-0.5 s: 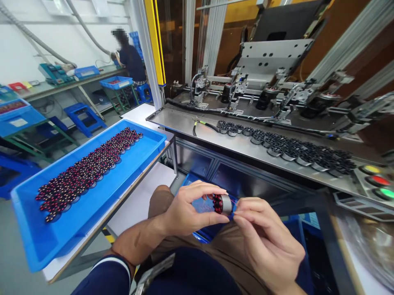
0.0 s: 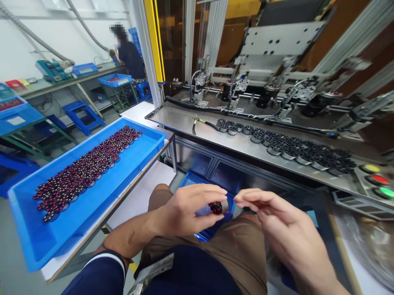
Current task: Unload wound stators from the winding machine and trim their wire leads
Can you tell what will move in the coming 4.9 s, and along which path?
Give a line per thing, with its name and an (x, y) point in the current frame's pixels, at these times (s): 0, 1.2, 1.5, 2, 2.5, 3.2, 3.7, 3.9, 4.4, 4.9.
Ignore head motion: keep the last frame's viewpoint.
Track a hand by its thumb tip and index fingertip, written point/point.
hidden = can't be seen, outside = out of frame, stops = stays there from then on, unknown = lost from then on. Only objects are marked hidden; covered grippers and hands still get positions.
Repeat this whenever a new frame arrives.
wound stator with red wire: (219, 206) (170, 178) (157, 170) (159, 173) (200, 190) (200, 195) (198, 199) (198, 198) (197, 200) (201, 204)
green and black wire cutters: (199, 122) (199, 122) (196, 123) (209, 125) (222, 225) (219, 219) (217, 226) stops
left hand: (225, 218)/(232, 200) (173, 189)/(172, 171) (162, 178)/(158, 162) (164, 184)/(161, 166) (207, 202)/(204, 179) (206, 207)/(203, 185) (202, 204)/(203, 192) (202, 205)/(203, 194) (203, 205)/(204, 196) (205, 211)/(207, 199)
right hand: (253, 207)/(242, 199) (196, 139)/(204, 134) (181, 124)/(193, 126) (198, 128)/(197, 133) (217, 239)/(214, 210) (218, 235)/(213, 210) (215, 237)/(209, 210) (216, 238)/(210, 212) (217, 240)/(210, 212) (216, 236)/(212, 209)

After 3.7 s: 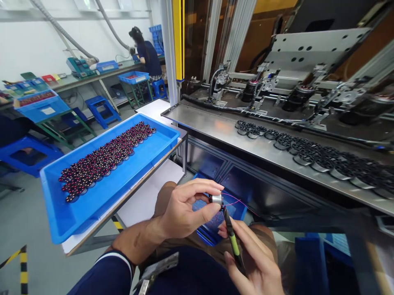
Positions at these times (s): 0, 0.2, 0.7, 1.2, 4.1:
wound stator with red wire: (216, 201) (216, 200) (216, 202) (219, 207) (139, 146)
green and black wire cutters: (231, 232) (231, 233) (231, 233) (233, 233) (193, 114)
left hand: (220, 207)/(222, 195) (221, 208)/(222, 196) (222, 208)/(223, 199) (223, 215)/(227, 203) (143, 147)/(145, 145)
right hand: (230, 244)/(226, 215) (231, 245)/(227, 216) (231, 247)/(227, 217) (231, 243)/(230, 214) (188, 117)/(193, 114)

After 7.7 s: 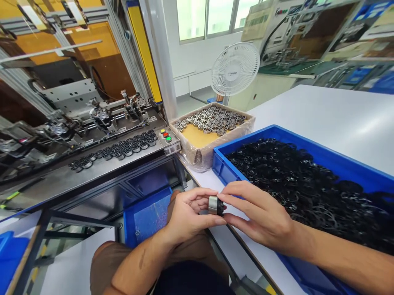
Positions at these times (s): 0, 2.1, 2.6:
silver stator core: (213, 205) (195, 199) (210, 210)
black plastic end cap: (220, 206) (191, 199) (204, 209)
black plastic end cap: hidden (233, 176) (216, 211)
left hand: (226, 224)/(217, 195) (206, 226)/(206, 186) (225, 239)/(220, 198)
right hand: (228, 206)/(218, 199) (235, 174)/(232, 169) (223, 207)/(211, 205)

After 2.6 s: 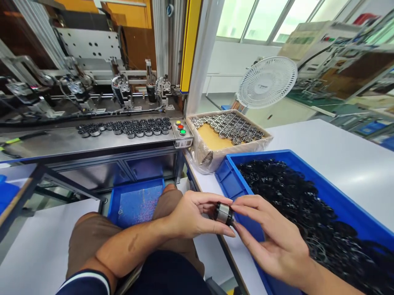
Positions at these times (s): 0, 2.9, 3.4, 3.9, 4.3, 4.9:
silver stator core: hidden hidden (225, 134) (196, 183) (217, 204) (223, 206)
black plastic end cap: hidden hidden hidden (250, 177) (229, 209) (229, 209)
left hand: (237, 246)/(232, 205) (221, 136)/(221, 133) (227, 142)/(225, 138) (201, 200)/(203, 175) (225, 225)/(225, 193) (232, 230)/(228, 195)

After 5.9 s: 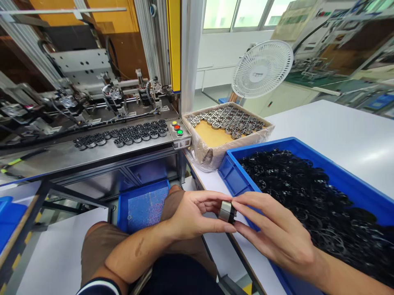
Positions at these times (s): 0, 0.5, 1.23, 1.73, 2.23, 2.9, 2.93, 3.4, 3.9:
silver stator core: (225, 211) (225, 212) (203, 191) (198, 193) (210, 201) (222, 216) stops
black plastic end cap: (232, 214) (232, 215) (206, 192) (194, 193) (205, 201) (215, 214) stops
black plastic end cap: hidden hidden hidden hidden (241, 203) (230, 220) stops
left hand: (237, 240)/(231, 200) (235, 240)/(231, 202) (209, 195)/(212, 181) (205, 210)/(211, 181) (216, 234)/(219, 191) (234, 256)/(232, 205) (234, 256)/(231, 205) (234, 259)/(232, 206) (234, 255)/(232, 206)

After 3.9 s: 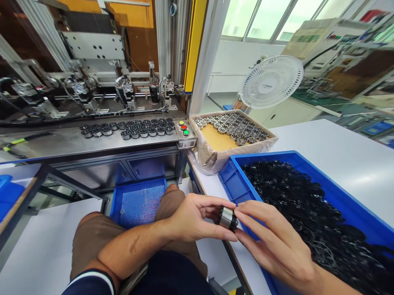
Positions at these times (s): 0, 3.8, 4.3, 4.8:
left hand: (237, 253)/(235, 208) (224, 130)/(222, 126) (226, 137)/(225, 135) (216, 216)/(214, 185)

